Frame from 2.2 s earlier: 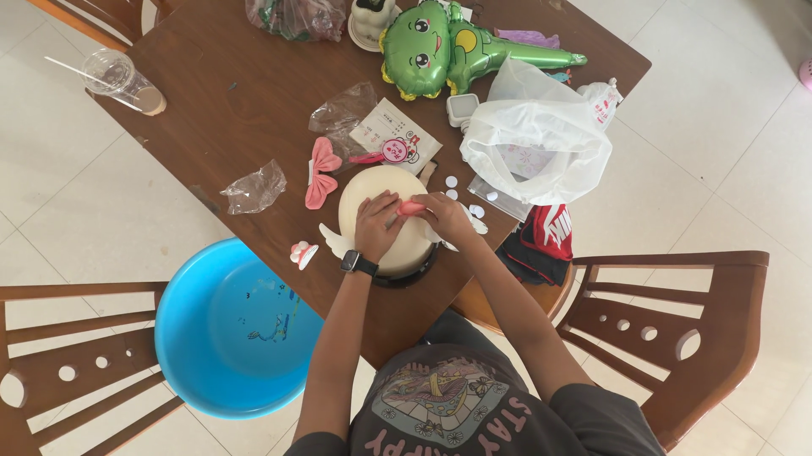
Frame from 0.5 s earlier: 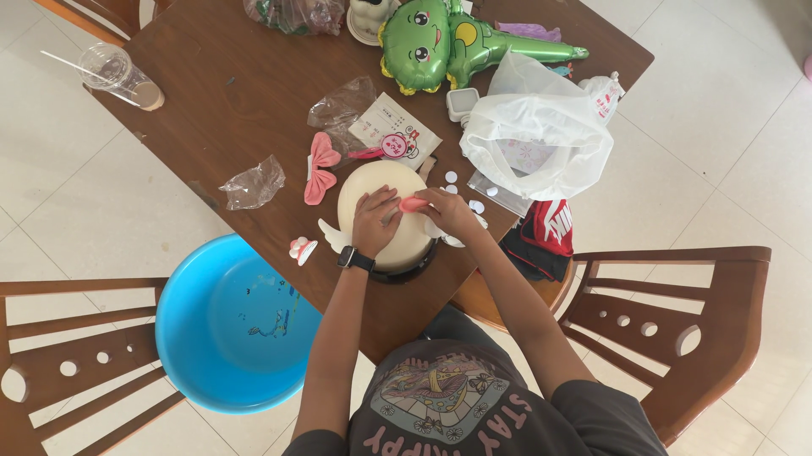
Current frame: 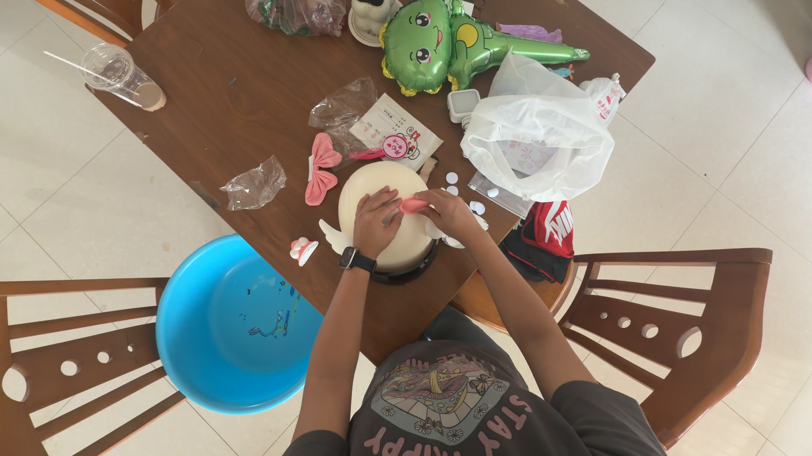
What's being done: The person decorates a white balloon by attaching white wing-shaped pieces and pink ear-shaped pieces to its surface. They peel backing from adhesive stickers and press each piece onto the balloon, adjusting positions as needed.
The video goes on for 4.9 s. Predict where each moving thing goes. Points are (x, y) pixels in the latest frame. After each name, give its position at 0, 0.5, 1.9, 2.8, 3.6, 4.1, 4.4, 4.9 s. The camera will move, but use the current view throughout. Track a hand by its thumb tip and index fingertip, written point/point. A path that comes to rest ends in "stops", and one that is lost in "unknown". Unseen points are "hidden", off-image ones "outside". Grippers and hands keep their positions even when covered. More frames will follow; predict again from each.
pink ear piece with white pompoms: (303, 250) (303, 250) (303, 250) (303, 250) (303, 250) (294, 255) (305, 245) (291, 308)
left hand: (400, 214)/(401, 201) (399, 213)/(401, 202) (399, 212)/(401, 203) (400, 212)/(401, 203) (360, 218)/(363, 206) (269, 281)/(263, 270) (283, 293)/(275, 283) (282, 295)/(297, 291)
right hand: (419, 211)/(418, 197) (420, 210)/(417, 196) (420, 211)/(416, 197) (419, 212)/(417, 196) (439, 189)/(439, 179) (302, 275)/(293, 259) (300, 265)/(297, 237) (293, 339)/(277, 294)

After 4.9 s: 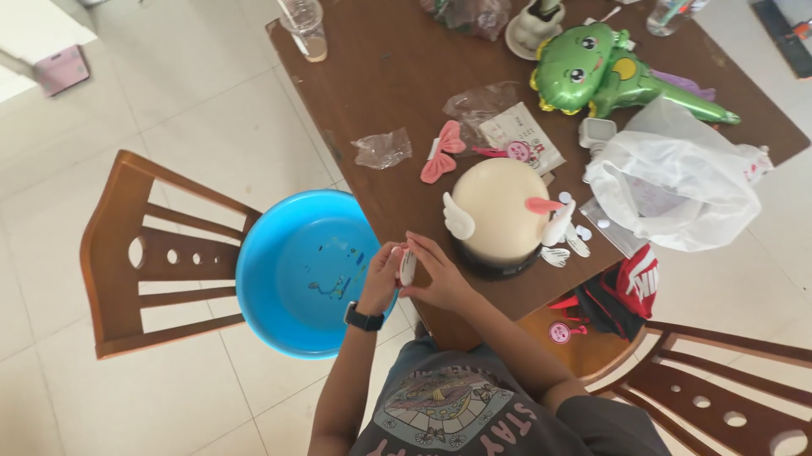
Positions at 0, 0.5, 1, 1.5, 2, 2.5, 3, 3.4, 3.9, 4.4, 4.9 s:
pink ear piece with white pompoms: (403, 265) (484, 301) (549, 334) (601, 361) (627, 378) (655, 372) (670, 392) (671, 391) (670, 386) (660, 374) (655, 367)
white adhesive backing paper: (409, 267) (490, 308) (559, 346) (614, 376) (641, 394) (678, 378) hidden hidden hidden hidden hidden
left hand: (397, 250)/(409, 252) (475, 282)/(485, 289) (549, 319)/(551, 321) (600, 347)/(598, 344) (627, 369)/(622, 362) (659, 388)/(676, 373) (677, 415)/(705, 410) (672, 410)/(710, 410) (676, 410)/(711, 409) (657, 391)/(709, 398) (658, 387)/(712, 393)
right hand: (405, 292)/(410, 244) (497, 294)/(499, 287) (571, 332)/(582, 331) (632, 362)/(646, 366) (659, 382)/(681, 388) (682, 405)/(681, 406) (695, 425)/(698, 427) (699, 421)/(692, 421) (691, 415)/(685, 415) (680, 401)/(675, 399) (675, 390)/(667, 388)

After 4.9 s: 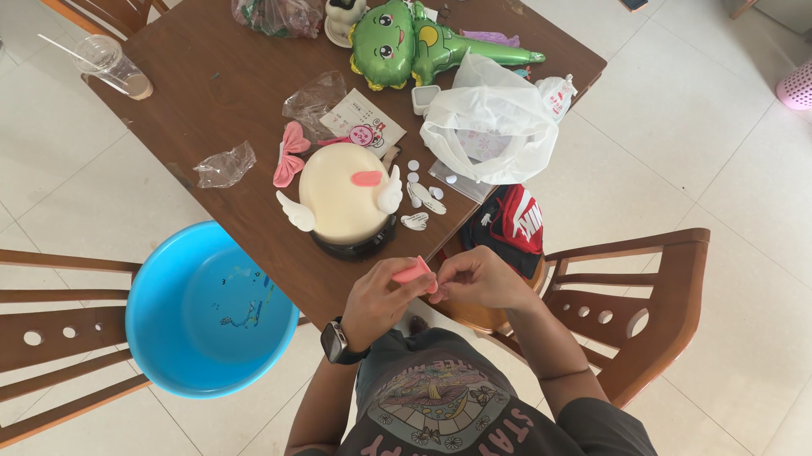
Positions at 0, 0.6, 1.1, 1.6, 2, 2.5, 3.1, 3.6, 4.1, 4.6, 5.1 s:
pink ear piece with white pompoms: (416, 274) (414, 268) (417, 278) (423, 285) (417, 284) (413, 287) (397, 270) (391, 266) (383, 259) stops
left hand: (414, 289)/(432, 276) (412, 283)/(430, 270) (421, 292)/(426, 271) (427, 296)/(431, 270) (420, 293)/(424, 269) (417, 296)/(421, 273) (406, 283)/(406, 260) (399, 279)/(398, 257) (388, 285)/(393, 265) stops
right hand: (443, 289)/(437, 290) (441, 283)/(437, 284) (437, 287)/(433, 285) (447, 291)/(451, 287) (439, 292)/(440, 288) (430, 291)/(433, 289) (423, 274)/(417, 275) (412, 262)/(408, 262) (416, 277)/(407, 273) stops

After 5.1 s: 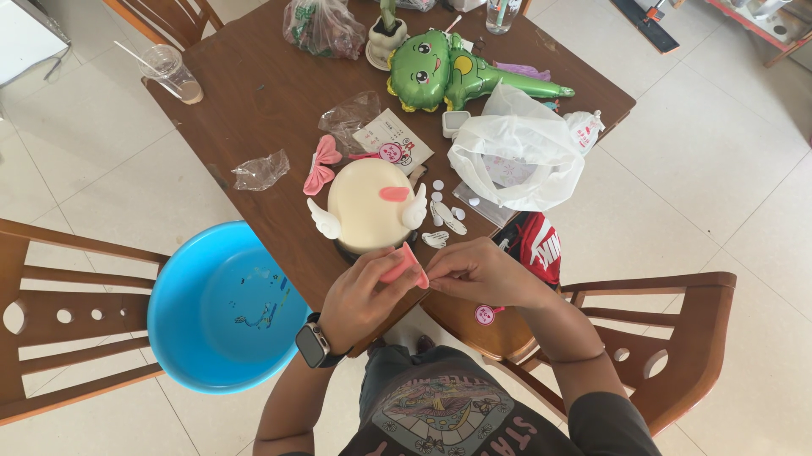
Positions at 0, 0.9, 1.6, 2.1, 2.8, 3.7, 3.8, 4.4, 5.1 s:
pink ear piece with white pompoms: (406, 267) (405, 265) (410, 273) (415, 278) (405, 248) (398, 251) (398, 258) (388, 272) (318, 241)
left hand: (404, 291)/(417, 270) (405, 279)/(414, 268) (408, 292)/(420, 275) (413, 298)/(425, 282) (409, 260)/(407, 238) (388, 241)/(400, 241) (387, 244)/(400, 245) (393, 274)/(398, 265) (332, 256)/(316, 232)
right hand: (436, 286)/(429, 280) (432, 288)/(429, 288) (436, 292)/(431, 287) (439, 300)/(433, 296) (436, 249)/(432, 248) (438, 229)/(439, 229) (433, 231)/(429, 227) (400, 252)/(395, 252) (321, 242)/(322, 236)

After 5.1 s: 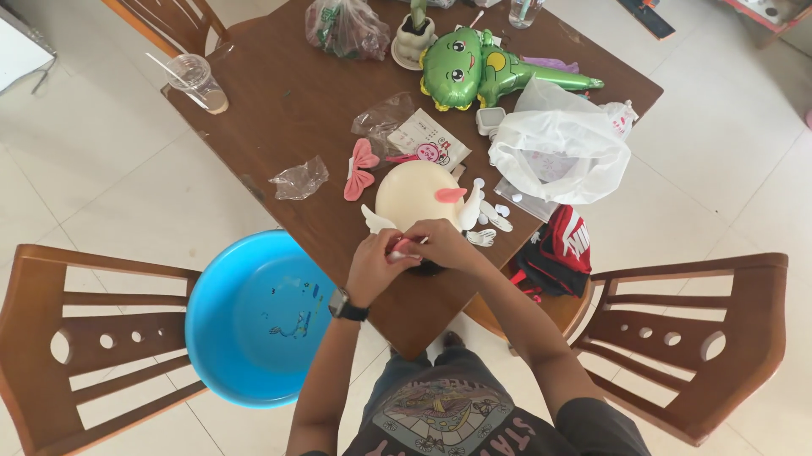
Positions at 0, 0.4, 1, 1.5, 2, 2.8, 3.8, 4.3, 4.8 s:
pink ear piece with white pompoms: (401, 248) (383, 222) (392, 215) (389, 184) (390, 167) (376, 164) stops
left hand: (418, 263)/(399, 239) (387, 230)/(381, 208) (391, 225)/(383, 209) (379, 195)/(370, 176) (383, 179)/(377, 160) (370, 181)/(369, 168) stops
right hand: (405, 249)/(403, 242) (418, 230)/(420, 224) (408, 272)/(415, 261) (404, 264)/(424, 256) (404, 262)/(420, 250) (397, 256)/(412, 242) stops

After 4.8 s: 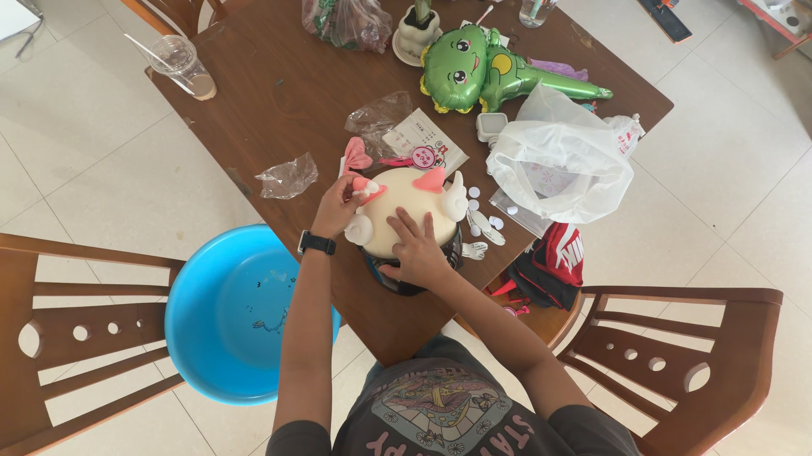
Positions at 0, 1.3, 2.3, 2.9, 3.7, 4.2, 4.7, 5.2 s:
plain pink ear piece: (430, 180) (430, 180) (430, 180) (430, 180) (430, 180) (430, 180) (447, 177) (445, 176)
pink ear piece with white pompoms: (368, 189) (371, 194) (387, 222) stops
left hand: (365, 195)/(362, 181) (368, 200)/(363, 185) (440, 283)/(436, 270) (421, 279)/(420, 262) (417, 257)/(416, 230) (427, 260)/(437, 233) stops
right hand: (386, 272)/(403, 257) (388, 273)/(405, 259) (381, 263)/(403, 246) (383, 245)/(398, 247) (435, 205)/(436, 196) (459, 176)/(464, 159) (455, 174)/(454, 158) (464, 176)/(455, 152)

